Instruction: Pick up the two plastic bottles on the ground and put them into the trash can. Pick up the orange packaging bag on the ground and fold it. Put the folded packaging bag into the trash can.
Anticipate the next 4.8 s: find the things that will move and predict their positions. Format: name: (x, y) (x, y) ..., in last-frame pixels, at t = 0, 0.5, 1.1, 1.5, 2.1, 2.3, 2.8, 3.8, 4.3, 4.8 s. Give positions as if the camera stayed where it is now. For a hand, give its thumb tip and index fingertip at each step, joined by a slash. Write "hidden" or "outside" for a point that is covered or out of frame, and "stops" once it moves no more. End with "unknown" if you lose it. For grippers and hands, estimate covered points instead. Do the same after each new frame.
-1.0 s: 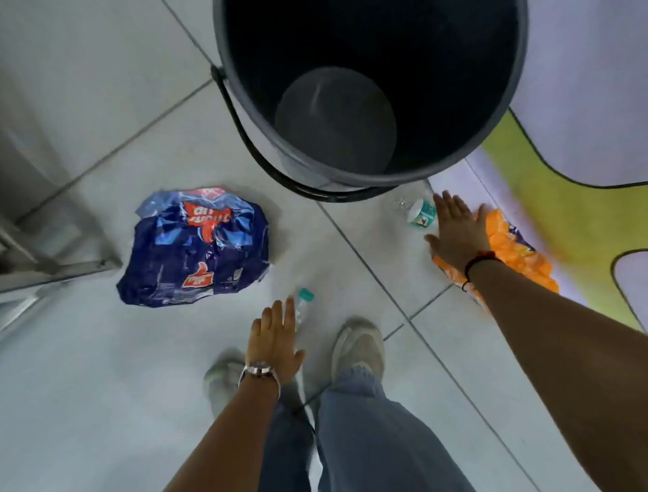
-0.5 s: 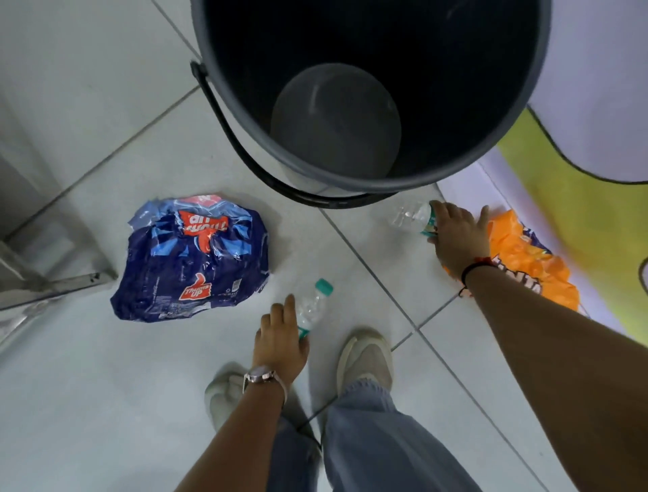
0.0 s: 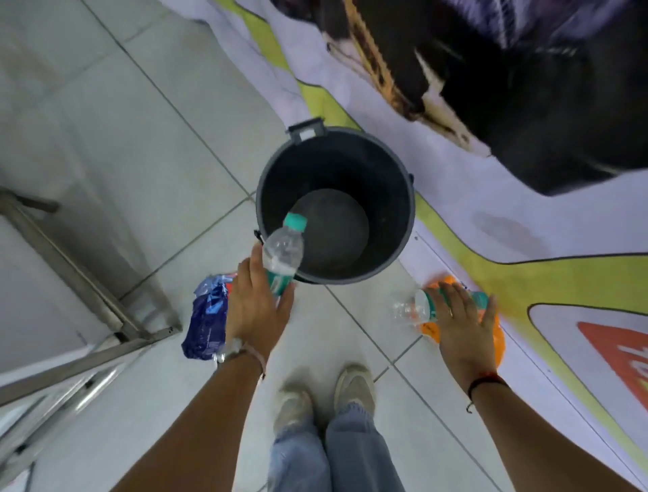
clear plastic bottle with green cap: (282, 254) (331, 205) (331, 205) (331, 205) (331, 205) (331, 205) (331, 205) (331, 205) (331, 205) hidden
clear plastic bottle with green cap: (433, 305) (349, 232) (325, 226) (325, 226) (325, 226) (325, 226) (325, 226) (325, 226) (325, 226) hidden
orange Fanta packaging bag: (462, 323) (462, 323) (462, 323) (462, 323) (418, 337) (369, 347) (220, 312) (224, 300) (185, 242) (341, 187)
dark blue Thums Up packaging bag: (213, 317) (213, 317) (213, 317) (213, 317) (213, 317) (213, 317) (218, 325) (230, 344) (205, 317) (332, 242)
left hand: (290, 285)/(257, 244) (285, 205)/(255, 178) (420, 308)/(412, 272) (422, 334)/(448, 314) (396, 348)/(406, 329) (346, 363)/(359, 339) (191, 347)/(205, 324) (205, 340)/(216, 314) (146, 334)/(166, 254) (298, 218)/(327, 190)
right hand: (464, 345)/(440, 295) (375, 231)/(344, 195) (474, 348)/(469, 348) (448, 373)/(470, 345) (428, 411)/(424, 376) (381, 435)/(379, 395) (252, 346)/(242, 329) (250, 326)/(241, 309) (233, 293)/(215, 256) (382, 246)/(353, 211)

